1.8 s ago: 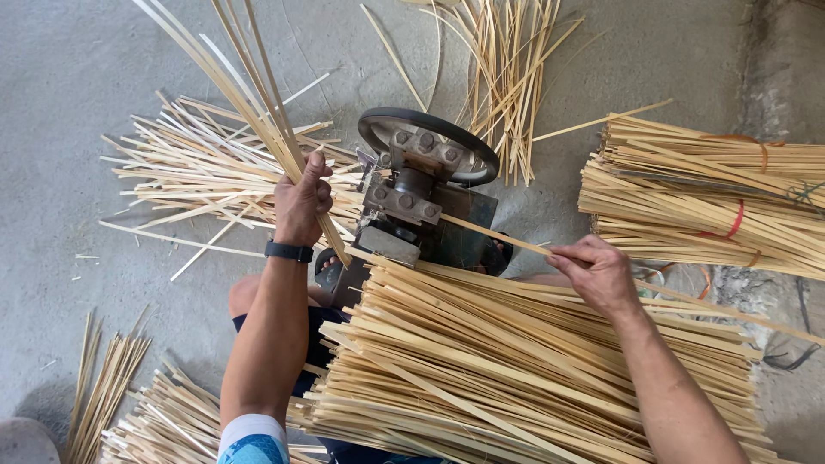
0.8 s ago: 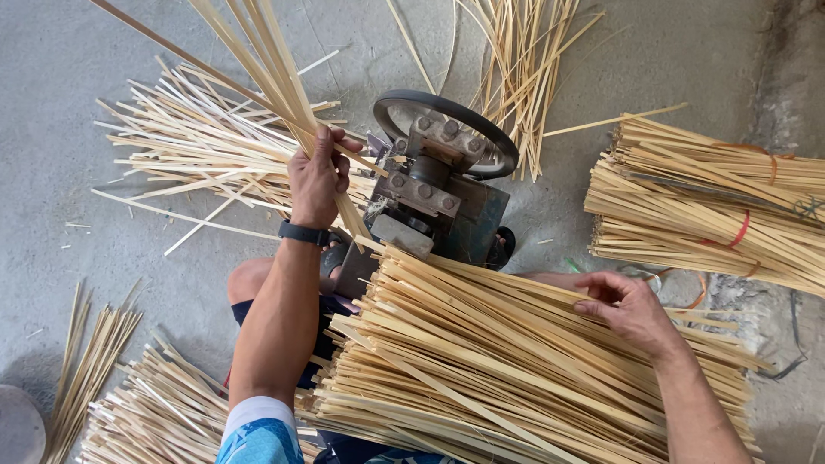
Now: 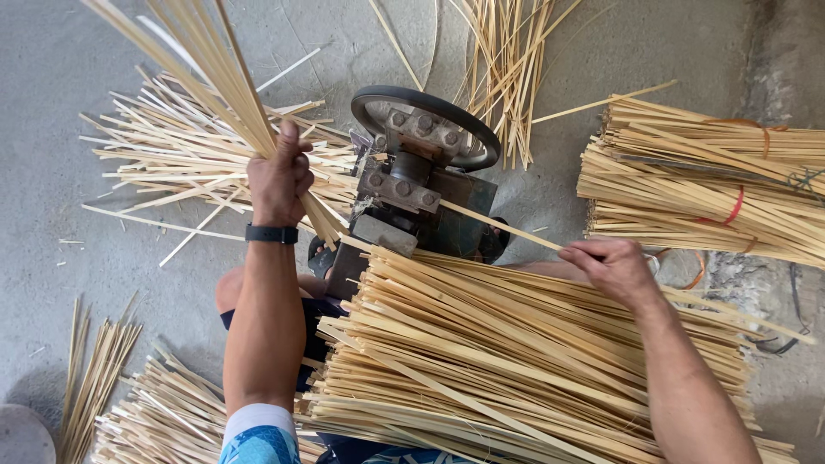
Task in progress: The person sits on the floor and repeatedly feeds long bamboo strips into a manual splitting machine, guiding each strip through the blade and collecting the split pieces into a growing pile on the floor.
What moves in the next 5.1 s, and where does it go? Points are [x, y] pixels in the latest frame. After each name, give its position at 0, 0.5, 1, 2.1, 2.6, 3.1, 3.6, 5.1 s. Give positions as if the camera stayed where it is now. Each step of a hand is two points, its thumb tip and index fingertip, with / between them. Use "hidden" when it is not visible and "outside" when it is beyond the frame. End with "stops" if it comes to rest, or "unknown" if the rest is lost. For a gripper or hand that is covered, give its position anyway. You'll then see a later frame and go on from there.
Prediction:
bunch of split bamboo strips: [247, 116] [269, 113] [203, 124] [261, 130] [203, 134] [220, 125] [276, 103] [235, 114]
thin bamboo strip: [619, 268] [313, 147] hidden hidden hidden hidden hidden hidden
thin bamboo strip: hidden hidden hidden [596, 263] [637, 268] [529, 230] [259, 123] hidden
left hand: [285, 124]/[296, 139] [308, 126]/[324, 136] [228, 120]/[262, 127] [323, 142]/[318, 151] [243, 136]/[254, 144] [255, 124]/[276, 133] [292, 116]/[315, 125] [276, 128]/[274, 138]
right hand: [568, 256]/[565, 251] [551, 292]/[551, 277] [586, 292]/[590, 282] [562, 260]/[566, 245] [614, 263]/[612, 253] [547, 240]/[548, 233] [548, 242]/[551, 236] [524, 232]/[522, 228]

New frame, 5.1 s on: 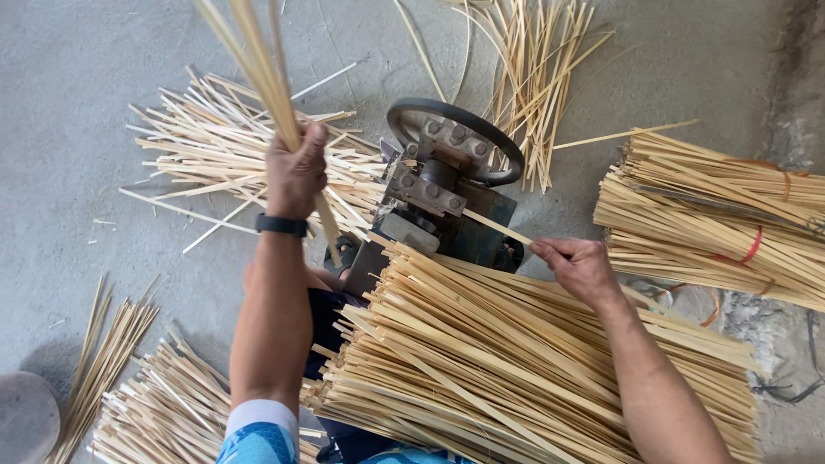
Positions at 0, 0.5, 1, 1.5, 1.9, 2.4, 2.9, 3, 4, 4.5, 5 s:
bunch of split bamboo strips: [281, 110] [305, 123] [307, 122] [313, 121] [312, 120] [310, 123] [307, 123] [306, 123] [310, 122] stops
thin bamboo strip: hidden hidden [608, 282] [637, 279] [576, 261] hidden hidden hidden hidden hidden hidden
thin bamboo strip: hidden hidden hidden hidden hidden [629, 307] [635, 287] [632, 288] hidden hidden hidden
thin bamboo strip: hidden hidden hidden hidden hidden hidden hidden hidden hidden [637, 300] [581, 261]
left hand: [317, 126]/[313, 136] [343, 132]/[343, 141] [342, 130]/[342, 140] [347, 133]/[348, 140] [343, 132]/[347, 141] [341, 131]/[345, 139] [337, 132]/[340, 142] [338, 133]/[341, 141] stops
right hand: [538, 250]/[536, 247] [559, 295]/[559, 287] [617, 292]/[615, 282] [606, 275]/[606, 265] [567, 270]/[563, 255] [591, 301]/[588, 295] [621, 289]/[622, 278] [608, 286]/[609, 277] [584, 317]/[590, 310] [639, 314]/[638, 305] [583, 273]/[587, 259]

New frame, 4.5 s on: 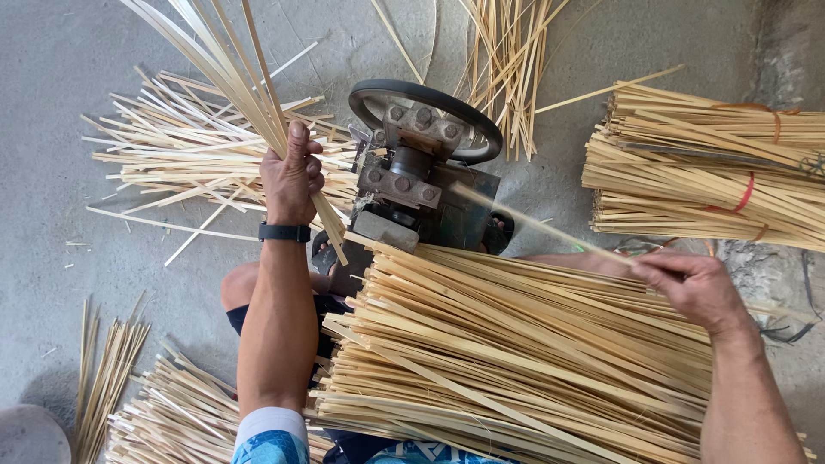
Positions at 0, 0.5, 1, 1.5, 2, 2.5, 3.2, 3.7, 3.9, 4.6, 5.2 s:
thin bamboo strip: [632, 263] [570, 231] hidden hidden hidden hidden hidden hidden hidden hidden hidden
thin bamboo strip: hidden hidden [615, 266] [630, 264] [544, 229] hidden hidden hidden hidden hidden hidden
thin bamboo strip: hidden hidden hidden [590, 267] [590, 267] [612, 262] [531, 221] hidden hidden hidden hidden
thin bamboo strip: hidden hidden hidden hidden hidden hidden hidden [629, 273] [622, 256] [472, 206] hidden
right hand: [635, 277]/[633, 268] [573, 244]/[576, 228] [573, 270]/[570, 261] [627, 268]/[626, 264] [565, 253]/[569, 236] [584, 261]/[584, 264] [544, 241]/[543, 221] [588, 269]/[583, 263] [597, 255]/[594, 244] [546, 274]/[549, 263] [572, 284]/[569, 269]

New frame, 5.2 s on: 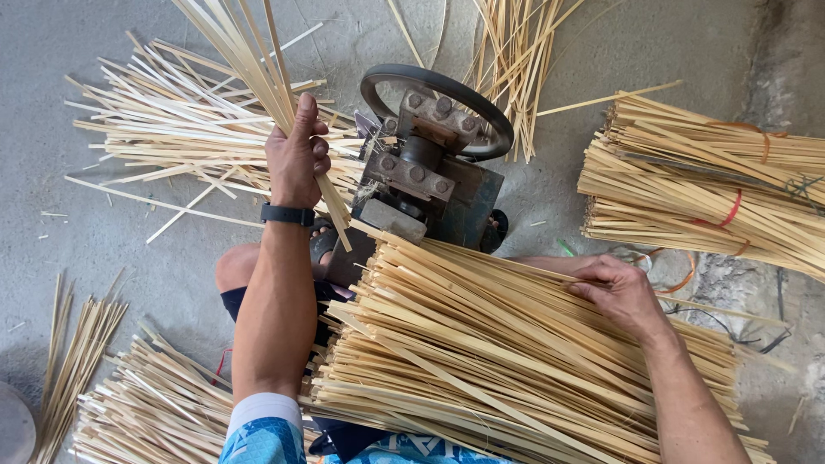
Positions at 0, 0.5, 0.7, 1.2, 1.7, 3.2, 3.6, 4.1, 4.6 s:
bunch of split bamboo strips: [276, 101] [275, 99] [277, 97] [278, 92] [283, 94] [274, 94] [283, 91] [225, 87] [231, 87]
thin bamboo strip: [619, 289] [619, 264] [631, 260] [603, 255] [525, 224] hidden hidden hidden hidden
thin bamboo strip: hidden [593, 283] [593, 283] [593, 283] [593, 283] [549, 233] [294, 116] hidden hidden
left hand: [304, 101]/[312, 116] [306, 103]/[312, 115] [306, 102]/[312, 114] [305, 96]/[310, 108] [307, 99]/[313, 111] [297, 99]/[311, 112] [319, 105]/[325, 110] [255, 96]/[280, 97] [258, 97]/[281, 100]
right hand: [573, 288]/[571, 273] [621, 266]/[622, 259] [600, 250]/[601, 247] [569, 242]/[571, 237] [532, 239]/[533, 226] [565, 246]/[564, 238] [557, 287]/[557, 276] [564, 286]/[568, 283] [604, 257]/[602, 248]

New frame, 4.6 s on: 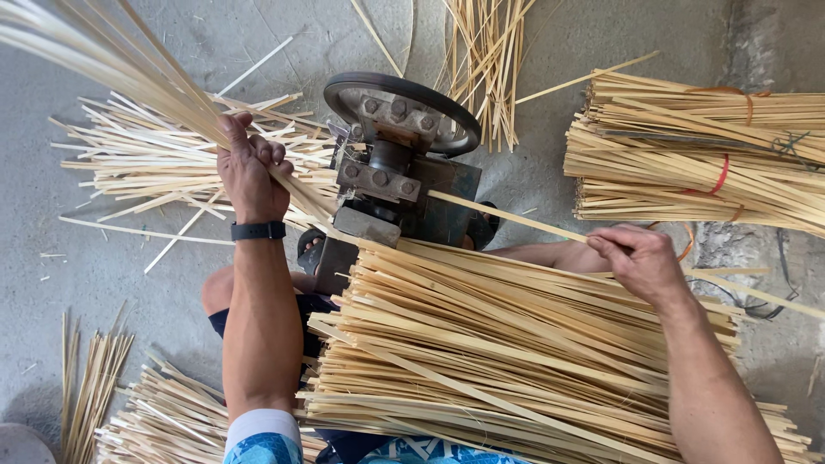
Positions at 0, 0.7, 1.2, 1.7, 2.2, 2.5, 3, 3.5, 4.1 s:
bunch of split bamboo strips: [197, 113] [227, 107] [217, 107] [217, 115] [239, 111] [247, 105] [156, 117] [191, 112] [230, 110]
thin bamboo strip: [619, 250] [575, 239] [418, 194] hidden hidden hidden hidden hidden hidden
thin bamboo strip: hidden hidden hidden [616, 248] [434, 192] [202, 101] hidden hidden hidden
thin bamboo strip: hidden hidden hidden hidden hidden hidden hidden [619, 273] [615, 245]
left hand: [224, 120]/[250, 120] [263, 112]/[269, 123] [261, 113]/[259, 123] [260, 112]/[262, 120] [273, 117]/[283, 126] [229, 117]/[289, 115] [186, 119]/[220, 120] [210, 113]/[240, 120] [272, 116]/[280, 125]
right hand: [590, 243]/[586, 234] [549, 232]/[549, 227] [528, 263]/[529, 250] [589, 237]/[591, 234] [542, 230]/[543, 225] [541, 281]/[541, 269] [559, 272]/[561, 263] [595, 275]/[591, 265] [594, 247]/[595, 237]

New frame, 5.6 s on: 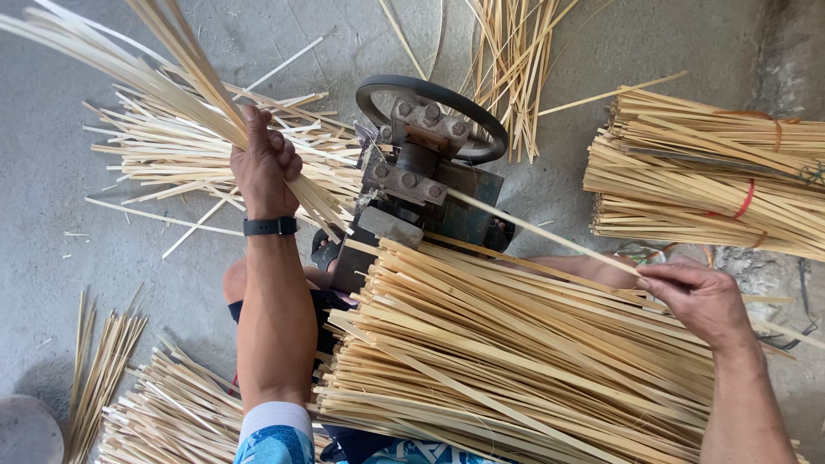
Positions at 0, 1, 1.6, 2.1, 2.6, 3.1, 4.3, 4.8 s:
bunch of split bamboo strips: [222, 119] [261, 121] [259, 112] [262, 117] [257, 117] [250, 115] [260, 125] [261, 121]
thin bamboo strip: hidden [627, 266] [579, 246] [554, 240] [426, 181] hidden hidden hidden
thin bamboo strip: hidden hidden hidden hidden hidden hidden [624, 281] [614, 252]
left hand: [245, 111]/[269, 119] [300, 118]/[305, 124] [298, 115]/[298, 119] [293, 112]/[293, 120] [284, 112]/[287, 119] [289, 116]/[289, 122] [296, 117]/[299, 125] [295, 115]/[297, 121]
right hand: [642, 285]/[640, 270] [611, 264]/[609, 257] [566, 251]/[569, 239] [566, 251]/[570, 241] [561, 274]/[566, 268] [602, 252]/[604, 241] [631, 282]/[631, 275] [607, 252]/[607, 245]

